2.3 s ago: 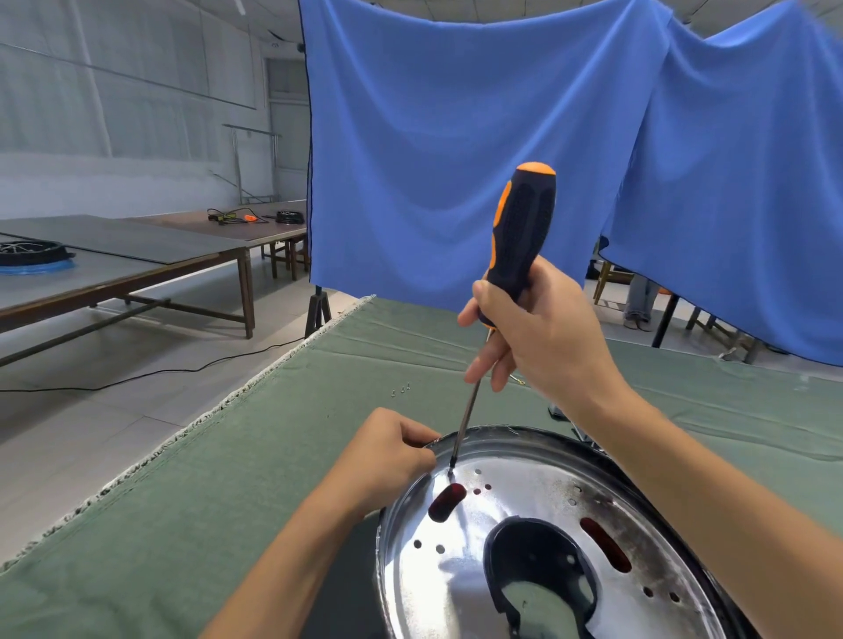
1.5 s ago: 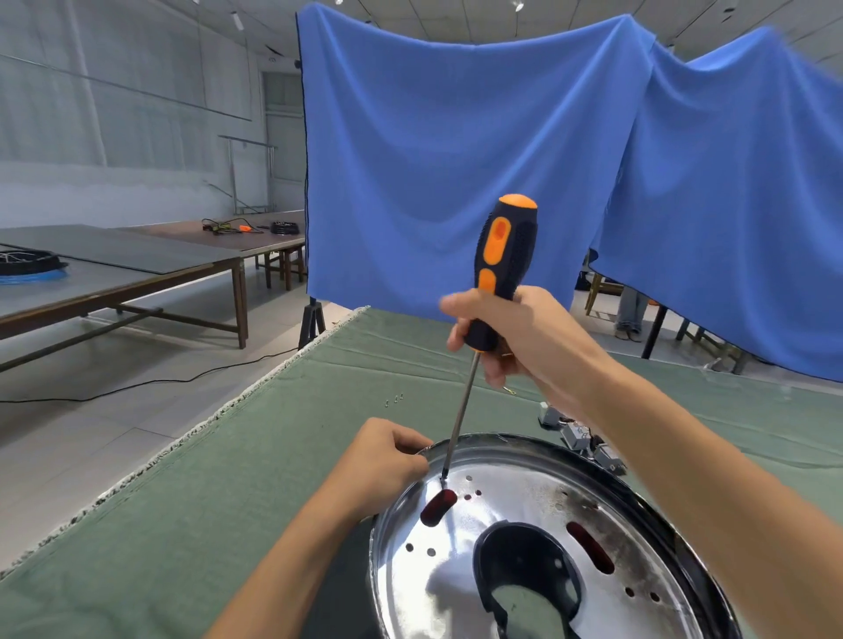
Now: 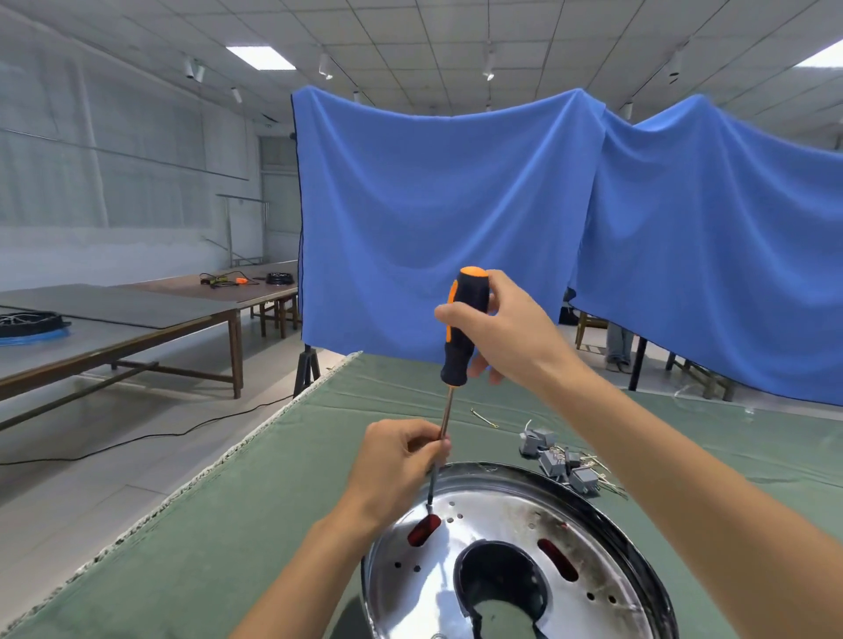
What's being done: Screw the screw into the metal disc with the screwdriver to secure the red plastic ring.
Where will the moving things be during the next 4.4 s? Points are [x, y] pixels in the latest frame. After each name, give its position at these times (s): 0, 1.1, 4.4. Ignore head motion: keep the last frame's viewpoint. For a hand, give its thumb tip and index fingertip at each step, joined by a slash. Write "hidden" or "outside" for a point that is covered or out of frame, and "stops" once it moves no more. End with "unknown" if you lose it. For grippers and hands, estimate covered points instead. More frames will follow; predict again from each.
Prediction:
left hand: [443, 441]/[448, 450] [405, 474]/[422, 470] [408, 519]/[450, 485]
right hand: [435, 308]/[454, 306] [424, 301]/[465, 304] [436, 326]/[455, 323]

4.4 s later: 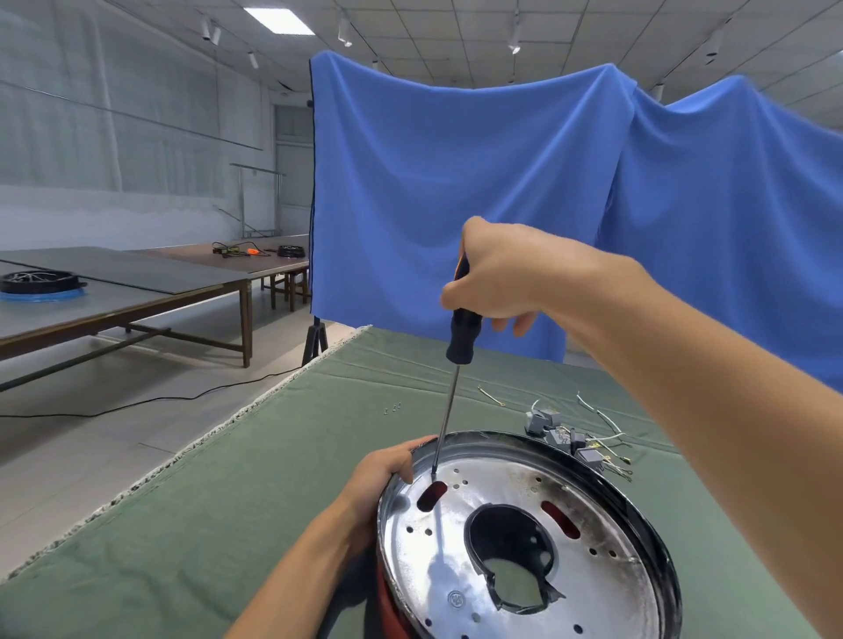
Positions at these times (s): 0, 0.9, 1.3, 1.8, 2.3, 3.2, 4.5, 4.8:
black and orange screwdriver: [462, 343] [469, 348] [490, 324] [482, 461] [492, 437] [509, 424] [508, 458] [508, 458]
left hand: [413, 485]/[456, 454] [413, 478]/[453, 449] [415, 475]/[444, 444] [398, 436]/[422, 442] [389, 408]/[383, 422] [399, 360]/[404, 360] [379, 399]/[386, 397] [377, 393]/[386, 392]
right hand: [453, 293]/[473, 291] [481, 284]/[499, 283] [516, 286]/[528, 285] [477, 488]/[487, 463] [475, 444]/[499, 465] [485, 414]/[512, 446] [482, 455]/[522, 488] [479, 456]/[514, 490]

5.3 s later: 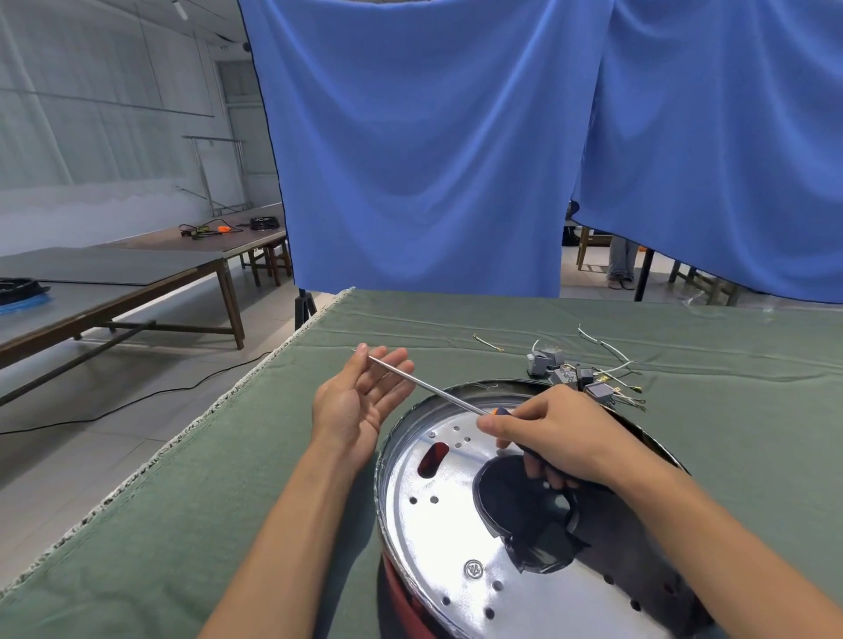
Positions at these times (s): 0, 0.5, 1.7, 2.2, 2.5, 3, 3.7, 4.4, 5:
black and orange screwdriver: [499, 418] [472, 343] [597, 325] [583, 325] [573, 326] [565, 318] [548, 313] [550, 321] [538, 320]
metal disc with red plastic ring: [529, 510] [529, 510] [529, 512] [501, 508] [498, 517] [491, 466] [517, 503] [524, 534] [509, 488]
small screw: [366, 356] [317, 369] [423, 319] [412, 328] [406, 331] [397, 329] [387, 349] [383, 370] [373, 376]
left hand: [371, 347]/[393, 352] [358, 353]/[374, 356] [429, 419]/[429, 431] [407, 413]/[401, 432] [446, 403]/[422, 420] [375, 420]/[382, 424] [403, 446]/[427, 443] [420, 400]/[435, 438] [405, 392]/[433, 413]
right hand: [472, 415]/[501, 452] [528, 358]/[515, 329] [604, 312]/[612, 316] [591, 311]/[598, 314] [582, 311]/[586, 315] [573, 301]/[579, 307] [559, 294]/[568, 304] [560, 297]/[569, 310] [546, 295]/[557, 306]

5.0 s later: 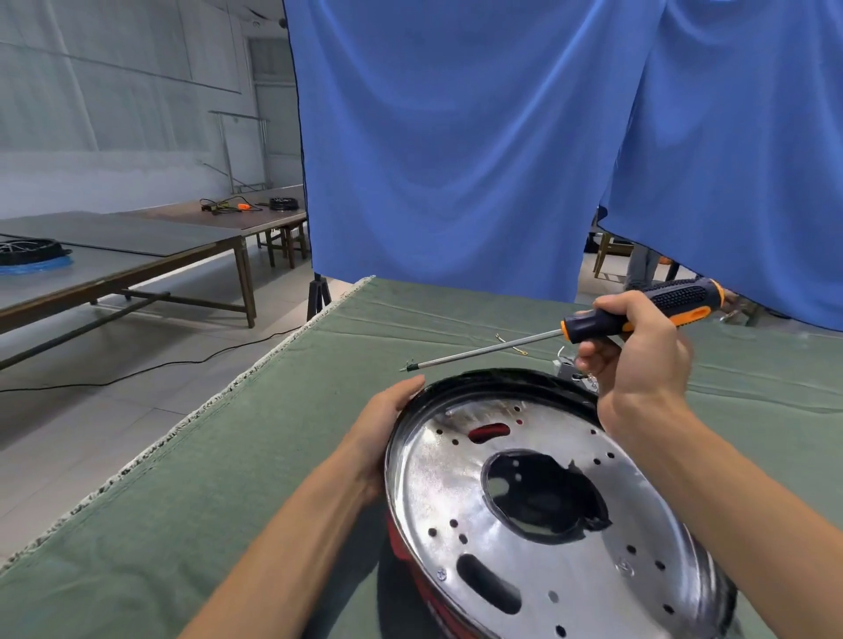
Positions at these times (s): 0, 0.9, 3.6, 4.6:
black and orange screwdriver: [584, 327] [592, 327] [617, 320] [622, 327]
metal disc with red plastic ring: [544, 501] [562, 560] [513, 459] [591, 446]
small screw: [403, 369] [410, 363] [443, 327] [417, 318]
left hand: [433, 389]/[463, 413] [451, 456]/[443, 476] [391, 415]/[407, 400] [474, 394]/[465, 385]
right hand: [595, 301]/[606, 314] [605, 303]/[617, 315] [634, 305]/[631, 304] [650, 310]/[636, 309]

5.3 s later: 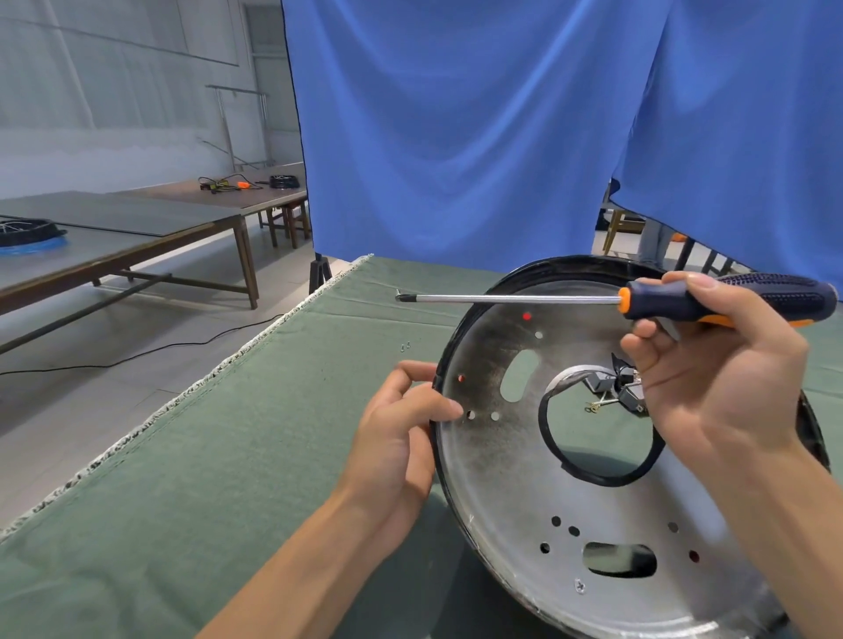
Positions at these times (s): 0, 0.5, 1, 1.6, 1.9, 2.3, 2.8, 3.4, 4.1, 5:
black and orange screwdriver: [643, 300] [629, 307] [636, 305] [633, 308] [637, 308] [634, 309] [642, 306] [640, 312] [655, 331] [635, 340]
metal disc with red plastic ring: [606, 439] [576, 453] [584, 454] [551, 437] [545, 429] [540, 427] [506, 398] [516, 397] [524, 423] [530, 422]
small screw: [398, 294] [391, 305] [390, 303] [393, 309] [395, 308] [395, 312] [398, 308] [402, 341] [435, 340] [410, 351]
left hand: [463, 419]/[450, 382] [435, 360]/[429, 381] [433, 361]/[431, 384] [409, 351]/[419, 360] [396, 349]/[411, 360] [391, 351]/[405, 360] [365, 346]/[374, 354] [364, 342]/[377, 351] [384, 355]/[397, 385] [414, 353]/[422, 362]
right hand: [683, 282]/[663, 286] [667, 287]/[646, 288] [676, 285]/[658, 287] [670, 288]/[655, 287] [672, 286]/[660, 285] [670, 288]/[657, 288] [674, 284]/[669, 288] [672, 290]/[657, 298] [676, 304]/[683, 317] [655, 315]/[659, 326]

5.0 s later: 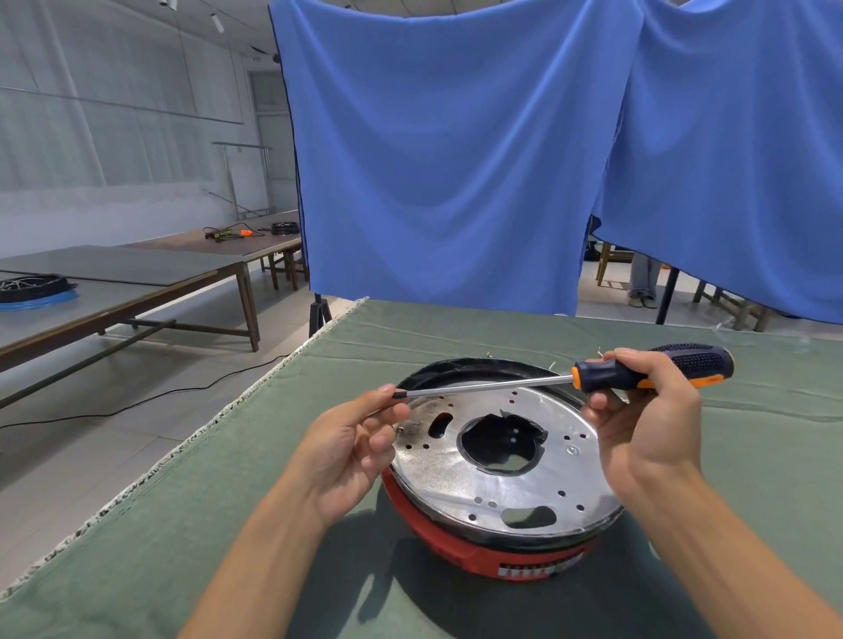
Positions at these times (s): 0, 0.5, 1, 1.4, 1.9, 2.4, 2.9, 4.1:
black and orange screwdriver: [593, 375] [578, 367] [570, 365] [574, 360] [582, 360] [593, 347] [623, 347] [607, 357]
metal disc with red plastic ring: [502, 456] [502, 456] [502, 456] [502, 456] [501, 456] [506, 454] [519, 453] [521, 454]
small screw: [394, 393] [373, 366] [363, 357] [370, 349] [401, 370] [407, 363] [407, 387] [407, 418]
left hand: [398, 395]/[405, 402] [381, 364]/[392, 367] [369, 349]/[382, 349] [379, 348]/[396, 354] [394, 419]/[406, 436] [397, 421]/[404, 425] [403, 434]/[414, 434] [399, 390]/[424, 391]
right hand: [608, 352]/[611, 363] [599, 342]/[596, 351] [591, 331]/[600, 354] [591, 332]/[602, 350] [599, 327]/[600, 347] [615, 321]/[618, 336] [651, 319]/[652, 341] [629, 324]/[632, 349]

